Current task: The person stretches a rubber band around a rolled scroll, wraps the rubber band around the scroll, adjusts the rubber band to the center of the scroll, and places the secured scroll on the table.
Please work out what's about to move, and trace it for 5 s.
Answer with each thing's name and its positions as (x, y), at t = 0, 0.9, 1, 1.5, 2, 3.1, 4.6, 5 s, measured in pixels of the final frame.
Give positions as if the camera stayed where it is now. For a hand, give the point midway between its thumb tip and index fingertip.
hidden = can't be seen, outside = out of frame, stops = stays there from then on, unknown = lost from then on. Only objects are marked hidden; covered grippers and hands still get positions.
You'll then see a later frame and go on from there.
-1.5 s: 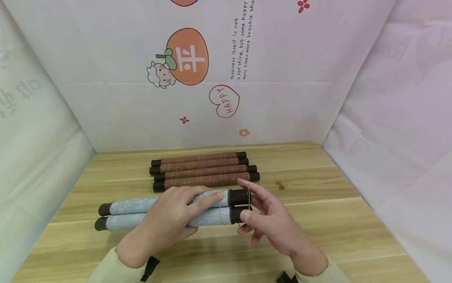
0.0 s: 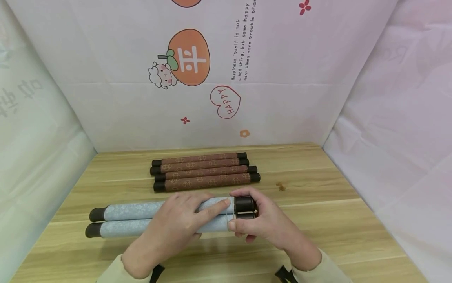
light blue rolled scroll: (172, 217) (170, 220) (170, 220) (170, 221) (171, 223) (171, 225) (180, 227) (181, 228)
yellow rubber band: (234, 212) (231, 215) (230, 214) (230, 215) (228, 220) (228, 219) hidden hidden
right hand: (234, 208) (233, 207) (233, 207) (233, 205) (234, 202) (232, 221) (234, 225) (230, 225)

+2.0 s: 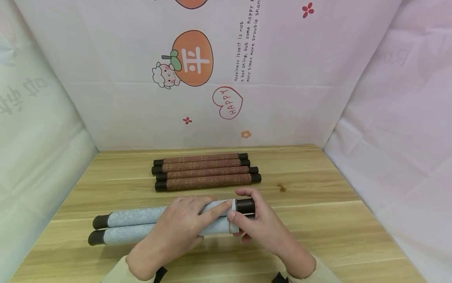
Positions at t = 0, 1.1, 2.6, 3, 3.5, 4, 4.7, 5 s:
light blue rolled scroll: (173, 222) (173, 224) (182, 227) (182, 227) (185, 228) (196, 225) (203, 222) (203, 222)
left hand: (220, 215) (216, 218) (223, 218) (225, 218) (225, 221) (205, 221) (187, 222) (187, 222)
right hand: (236, 201) (233, 221) (235, 225) (231, 225) (235, 224) (242, 223) stops

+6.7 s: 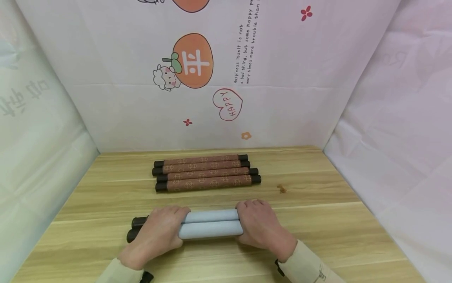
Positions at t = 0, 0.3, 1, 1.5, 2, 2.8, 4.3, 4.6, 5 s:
light blue rolled scroll: (202, 224) (203, 225) (205, 225) (200, 214) (200, 218) (200, 222) (204, 223) stops
yellow rubber band: hidden hidden hidden (236, 208) (241, 217) hidden (233, 220) (233, 220) (235, 223)
right hand: (243, 225) (239, 227) (234, 228) (238, 210) (246, 217) (238, 223) (238, 225) (244, 223) (242, 225)

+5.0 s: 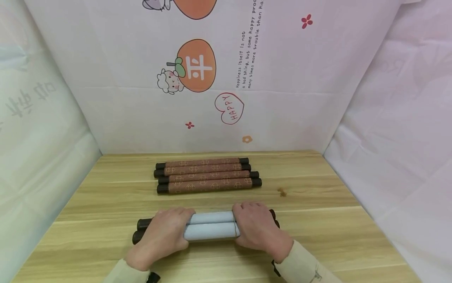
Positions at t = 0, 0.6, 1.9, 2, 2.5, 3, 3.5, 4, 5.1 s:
light blue rolled scroll: (206, 226) (208, 226) (218, 230) (218, 230) (211, 223) (214, 224) (216, 226) (218, 227) (216, 223)
yellow rubber band: (235, 226) hidden hidden hidden (228, 222) (231, 224) hidden hidden (224, 223)
left hand: (193, 229) (195, 230) (204, 232) (204, 231) (198, 226) (200, 227) (202, 228) (204, 230) (202, 225)
right hand: (242, 228) (237, 230) (223, 236) (222, 234) (237, 224) (240, 227) (232, 229) (223, 233) (234, 229)

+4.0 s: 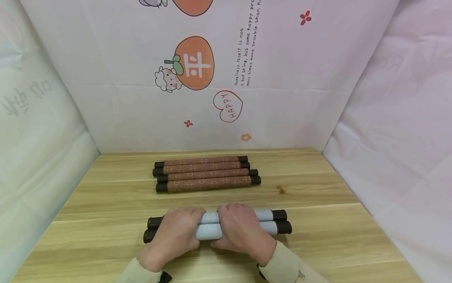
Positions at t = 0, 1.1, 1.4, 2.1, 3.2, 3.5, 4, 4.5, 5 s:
light blue rolled scroll: (218, 225) (215, 221) (217, 224) (217, 224) (218, 225) (217, 224) (214, 215) (213, 212) (209, 206)
yellow rubber band: hidden (223, 221) (226, 226) (225, 227) (223, 224) (225, 222) (221, 208) (218, 205) (216, 201)
left hand: (203, 228) (201, 223) (203, 225) (203, 224) (204, 232) (203, 229) (202, 220) (203, 219) (198, 214)
right hand: (222, 231) (233, 226) (229, 229) (225, 230) (225, 228) (226, 225) (227, 211) (228, 209) (228, 205)

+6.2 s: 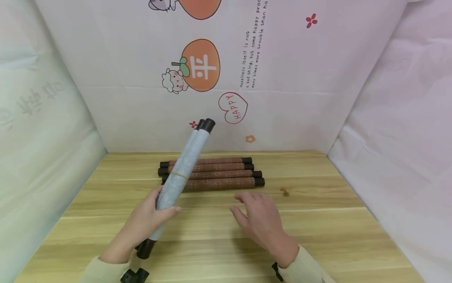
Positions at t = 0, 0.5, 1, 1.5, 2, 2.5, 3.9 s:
light blue rolled scroll: (175, 186) (144, 180) (119, 183) (110, 191) (109, 194) (109, 195) (106, 199)
yellow rubber band: (179, 175) (149, 170) (122, 172) (114, 185) (113, 187) stops
left hand: (177, 194) (148, 190) (122, 194) (108, 206) (108, 212) (109, 214) (150, 200)
right hand: (237, 203) (242, 202) (244, 201) (244, 202) (243, 203) (244, 205) (279, 194)

